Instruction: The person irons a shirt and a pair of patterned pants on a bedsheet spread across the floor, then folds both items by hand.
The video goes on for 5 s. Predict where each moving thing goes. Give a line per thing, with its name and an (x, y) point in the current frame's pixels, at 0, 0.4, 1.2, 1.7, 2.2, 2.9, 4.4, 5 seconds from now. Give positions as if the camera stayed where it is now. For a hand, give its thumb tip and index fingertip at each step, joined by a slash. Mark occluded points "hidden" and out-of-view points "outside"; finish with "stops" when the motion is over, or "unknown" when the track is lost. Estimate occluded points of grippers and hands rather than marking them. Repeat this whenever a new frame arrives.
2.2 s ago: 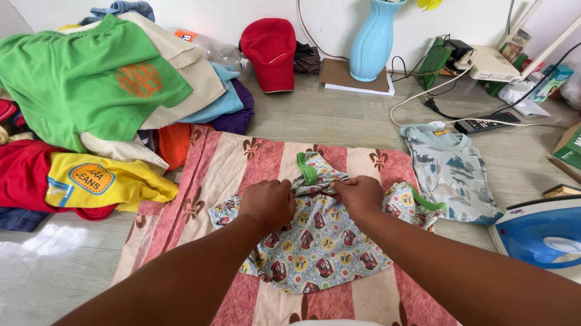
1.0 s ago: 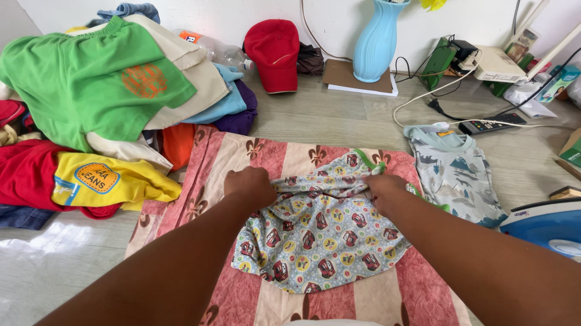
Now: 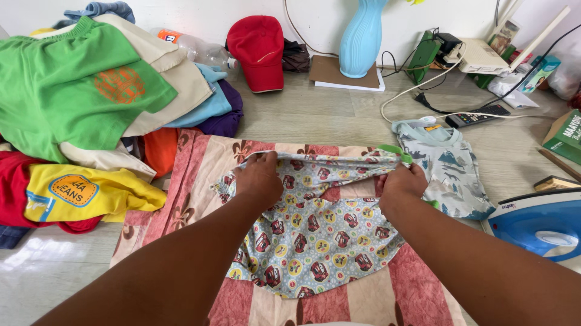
left hand: (273, 179)/(273, 160) (267, 175)/(253, 149) (240, 182)/(237, 170) (236, 182)/(233, 162) (273, 190)/(272, 181) (243, 183)/(239, 171) (316, 210)/(301, 173) (316, 209)/(300, 172)
right hand: (399, 164)/(403, 160) (407, 173)/(439, 173) (304, 210)/(308, 211) (319, 187)/(318, 188) (386, 190)/(400, 188) (376, 179)/(389, 160) (330, 205)/(358, 164) (329, 202)/(354, 166)

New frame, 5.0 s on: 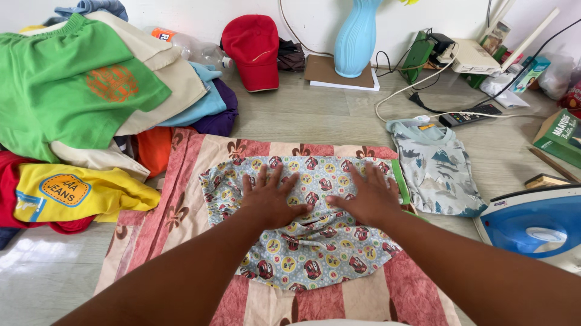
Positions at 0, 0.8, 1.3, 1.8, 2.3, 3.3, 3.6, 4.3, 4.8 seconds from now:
left hand: (313, 209)/(297, 172) (297, 213)/(285, 184) (299, 228)/(290, 196) (313, 268)/(313, 218) (312, 286)/(328, 239) (282, 275)/(293, 270) (279, 277)/(291, 271) (269, 296)/(268, 294) (269, 216)/(261, 197)
right hand: (326, 201)/(350, 166) (346, 204)/(359, 182) (349, 226)/(352, 206) (330, 275)/(326, 245) (339, 239)/(341, 236) (379, 218)/(399, 211) (393, 217)/(410, 211) (399, 234)/(419, 219) (354, 237)/(363, 217)

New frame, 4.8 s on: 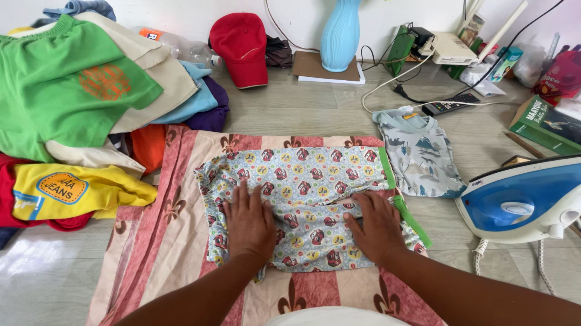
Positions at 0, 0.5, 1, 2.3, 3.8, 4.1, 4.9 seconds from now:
cartoon-patterned pants with green cuffs: (304, 206) (302, 208) (304, 206) (295, 196) (295, 198) (302, 197) (303, 201)
left hand: (265, 201)/(256, 184) (234, 187)/(226, 182) (222, 164)/(216, 163) (255, 160)/(237, 134) (264, 191)/(254, 166) (289, 205)/(300, 192) (295, 215)/(292, 191)
right hand: (347, 217)/(354, 198) (374, 182)/(383, 185) (369, 162)/(387, 150) (339, 162)/(342, 159) (326, 205)/(340, 203) (325, 200)/(341, 204) (357, 204)/(364, 194)

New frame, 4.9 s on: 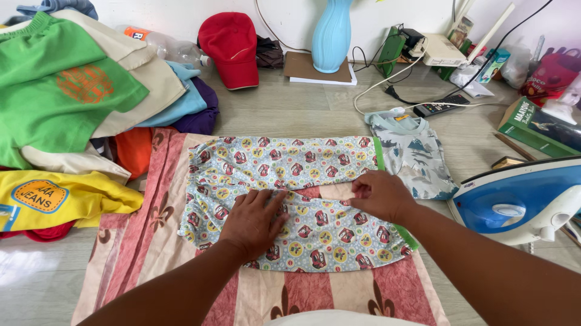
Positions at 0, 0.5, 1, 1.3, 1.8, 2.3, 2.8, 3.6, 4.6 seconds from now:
blue and white clothes iron: (514, 203) (514, 203) (514, 203) (514, 203) (514, 203) (514, 203) (514, 203) (514, 189) (502, 167)
left hand: (287, 216)/(284, 191) (210, 197)/(200, 182) (205, 194)/(184, 192) (204, 192)/(186, 198) (207, 195)/(191, 199) (193, 201)/(188, 200) (199, 186)/(184, 188) (205, 182)/(187, 185) (200, 179)/(185, 184)
right hand: (349, 203)/(356, 193) (315, 225)/(320, 210) (339, 224)/(347, 195) (383, 207)/(395, 195) (384, 193)/(390, 192) (387, 213)/(400, 188) (429, 206)/(472, 208) (499, 206)/(545, 215) (500, 183)/(509, 178)

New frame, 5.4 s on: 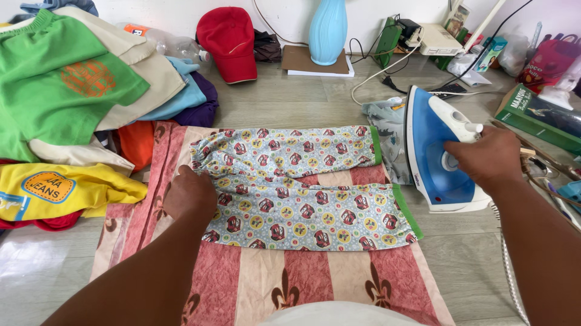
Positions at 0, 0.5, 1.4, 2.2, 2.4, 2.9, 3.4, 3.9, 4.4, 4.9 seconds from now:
cartoon-patterned pants with green cuffs: (294, 188) (294, 188) (285, 187) (279, 181) (279, 184) (284, 183) (285, 183) (275, 178) (278, 183) (275, 161)
blue and white clothes iron: (445, 152) (429, 165) (360, 207) (324, 218) (326, 222) (326, 221) (326, 219) (316, 214) (307, 222) (271, 211)
left hand: (206, 172)/(188, 177) (204, 173)/(186, 178) (200, 175)/(182, 179) (190, 174)/(175, 176) (191, 175)/(175, 177) (259, 180)/(251, 179) (271, 169)/(268, 168) (206, 171)/(183, 168) (201, 179)/(187, 187) (197, 175)/(185, 182)
right hand: (446, 146)/(459, 147) (419, 150)/(439, 152) (340, 201)/(351, 190) (299, 210)/(310, 189) (303, 217)/(314, 197) (303, 218)/(310, 200) (304, 212)/(317, 198) (295, 202)/(307, 192) (283, 213)/(297, 201) (245, 197)/(270, 187)

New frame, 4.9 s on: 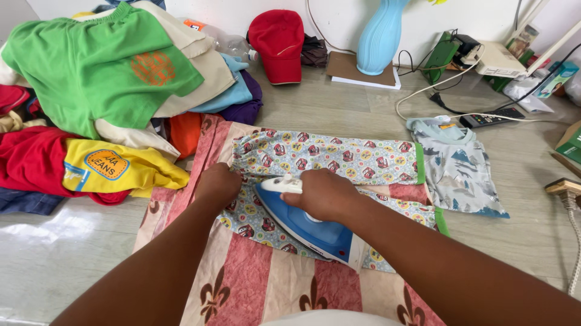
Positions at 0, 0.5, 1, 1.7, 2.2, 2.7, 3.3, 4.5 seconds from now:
cartoon-patterned pants with green cuffs: (313, 168) (317, 166) (316, 176) (313, 178) (314, 180) (313, 182) (313, 185) (320, 165)
blue and white clothes iron: (310, 220) (306, 219) (308, 228) (306, 232) (318, 232) (306, 238) (305, 241) (304, 218)
left hand: (238, 172)/(226, 177) (244, 174)/(236, 182) (245, 174)/(236, 176) (242, 162)/(235, 159) (247, 187)/(233, 191) (242, 192)/(233, 195) (246, 184)/(234, 190) (245, 174)/(234, 178)
right hand: (283, 201)/(307, 194) (276, 199)/(301, 193) (281, 218)/(298, 205) (281, 228)/(296, 209) (296, 223)/(308, 211) (282, 230)/(297, 218) (280, 230)/(298, 208) (277, 195)/(306, 190)

